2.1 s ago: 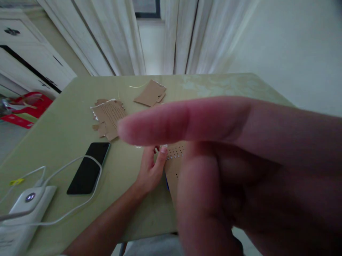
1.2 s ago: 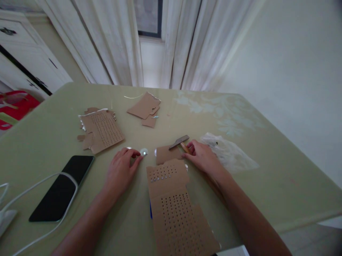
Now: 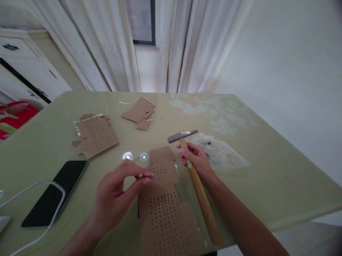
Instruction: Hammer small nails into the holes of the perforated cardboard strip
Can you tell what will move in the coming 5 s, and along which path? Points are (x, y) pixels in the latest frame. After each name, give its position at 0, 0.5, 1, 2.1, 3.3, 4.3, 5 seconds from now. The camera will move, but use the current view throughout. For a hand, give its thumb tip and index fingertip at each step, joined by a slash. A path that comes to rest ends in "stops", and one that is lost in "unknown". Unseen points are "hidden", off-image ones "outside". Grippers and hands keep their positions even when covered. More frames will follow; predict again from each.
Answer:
wooden-handled hammer: (196, 179) (200, 182) (198, 183) (194, 185) (193, 186) (203, 177) (218, 166)
small steel nail: (145, 176) (159, 169) (160, 169) (158, 169) (158, 170) (166, 172) (167, 171)
left hand: (148, 176)/(150, 176) (159, 171)/(162, 172) (160, 171)/(163, 172) (159, 172)/(161, 173) (159, 173)/(162, 174) (163, 174)/(167, 176) (164, 173)/(169, 174)
right hand: (179, 149)/(177, 149) (182, 150)/(177, 150) (181, 150)/(176, 150) (177, 153)/(172, 151) (176, 154)/(171, 153) (189, 152)/(181, 152) (200, 168)/(192, 166)

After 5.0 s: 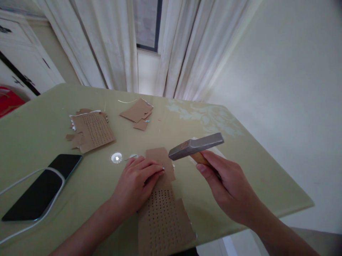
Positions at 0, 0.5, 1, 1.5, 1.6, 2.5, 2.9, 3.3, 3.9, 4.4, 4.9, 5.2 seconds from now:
wooden-handled hammer: (209, 164) (200, 171) (199, 183) (195, 169) (197, 160) (190, 177) (188, 179) (188, 179) (188, 179) (200, 173) (197, 181) (201, 179)
long perforated cardboard strip: (161, 206) (161, 206) (161, 206) (161, 206) (156, 202) (153, 204) stops
small steel nail: (163, 169) (162, 171) (160, 175) hidden hidden hidden hidden hidden hidden hidden hidden hidden
small steel nail: hidden hidden hidden hidden hidden (132, 149) (154, 173) (154, 172) (155, 172) (159, 172) (157, 176) hidden
left hand: (160, 171)/(164, 172) (160, 171)/(163, 174) (165, 184)/(163, 161) (161, 182)/(160, 159) (158, 184)/(159, 159) (129, 150)/(131, 149) (152, 172)/(156, 173) (152, 171)/(155, 174) (153, 173)/(156, 174) (155, 173)/(159, 177) (156, 174)/(159, 178) (160, 182)/(161, 172)
right hand: (195, 165)/(188, 163) (191, 172)/(185, 173) (184, 175)/(177, 172) (183, 166)/(177, 163) (184, 155)/(179, 155) (178, 156)/(171, 153) (175, 157)/(169, 155) (175, 157)/(169, 155) (176, 157)/(169, 156) (184, 173)/(182, 175) (181, 175)/(178, 176) (183, 174)/(179, 175)

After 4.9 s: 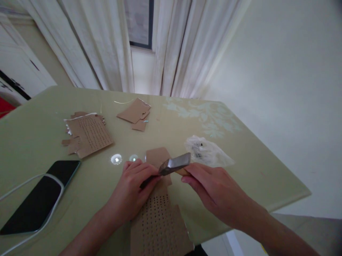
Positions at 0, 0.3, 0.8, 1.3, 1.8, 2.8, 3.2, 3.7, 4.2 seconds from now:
wooden-handled hammer: (200, 181) (205, 178) (200, 185) (198, 181) (185, 165) stops
long perforated cardboard strip: (157, 210) (157, 210) (157, 210) (157, 210) (156, 207) (159, 207) (164, 206) (167, 206) (170, 202)
left hand: (158, 174)/(161, 178) (162, 182)/(162, 172) (163, 183)/(163, 166) (161, 178)/(161, 160) (147, 177)/(147, 165) (144, 210)/(151, 170) (132, 184)/(148, 173) (144, 186)/(152, 182) (144, 186)/(149, 185)
right hand: (184, 175)/(181, 176) (186, 174)/(181, 175) (177, 177)/(174, 175) (175, 171)/(171, 169) (170, 156)/(168, 150) (170, 158)/(169, 158) (170, 167)/(170, 172) (172, 174)/(168, 169) (166, 179)/(163, 172)

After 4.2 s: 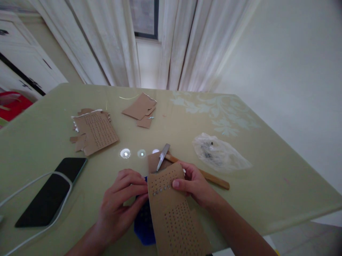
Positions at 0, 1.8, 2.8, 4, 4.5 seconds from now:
long perforated cardboard strip: (176, 212) (191, 210) (187, 202) (182, 198) (186, 194)
bunch of small steel nails: hidden hidden (127, 145) (135, 148) (135, 148)
right hand: (171, 184)/(168, 173) (189, 164)/(183, 167) (187, 163)/(182, 160) (185, 168)/(179, 161) (190, 162)/(181, 156)

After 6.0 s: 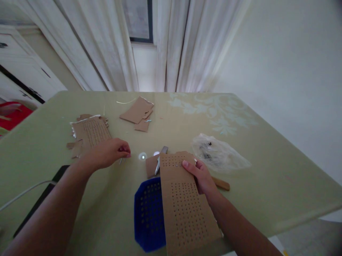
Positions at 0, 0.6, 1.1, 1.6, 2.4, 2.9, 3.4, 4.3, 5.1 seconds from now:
long perforated cardboard strip: (186, 199) (189, 198) (190, 199) (190, 198) (190, 198) (191, 197) (186, 204) (185, 200) (175, 211)
left hand: (129, 153)/(126, 155) (131, 150)/(131, 144) (136, 145)/(135, 147) (129, 149)/(121, 151) (145, 157)/(139, 157) (133, 148)/(132, 151) (172, 169)/(173, 176) (159, 150)/(167, 146) (181, 186)/(184, 189)

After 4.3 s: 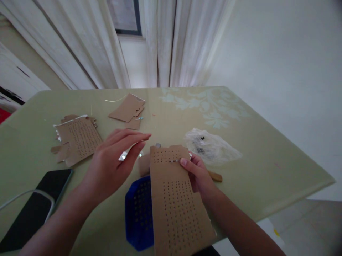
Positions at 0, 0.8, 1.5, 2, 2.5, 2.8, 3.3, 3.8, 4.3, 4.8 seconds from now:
long perforated cardboard strip: (178, 196) (168, 207) (175, 199) (169, 202) (165, 201) (167, 200) (169, 203) stops
left hand: (149, 149)/(157, 143) (170, 184)/(175, 185) (116, 149)/(112, 151) (167, 169)/(165, 174) (162, 164)/(163, 166) (158, 166)/(164, 157) (137, 160)/(139, 162) (118, 149)/(114, 151) (129, 157)/(123, 142) (115, 153)/(113, 144)
right hand: (179, 160)/(174, 156) (172, 173)/(172, 173) (177, 161)/(174, 161) (181, 168)/(175, 169) (176, 167)/(175, 171) (175, 167)/(176, 171) (174, 164)/(175, 172) stops

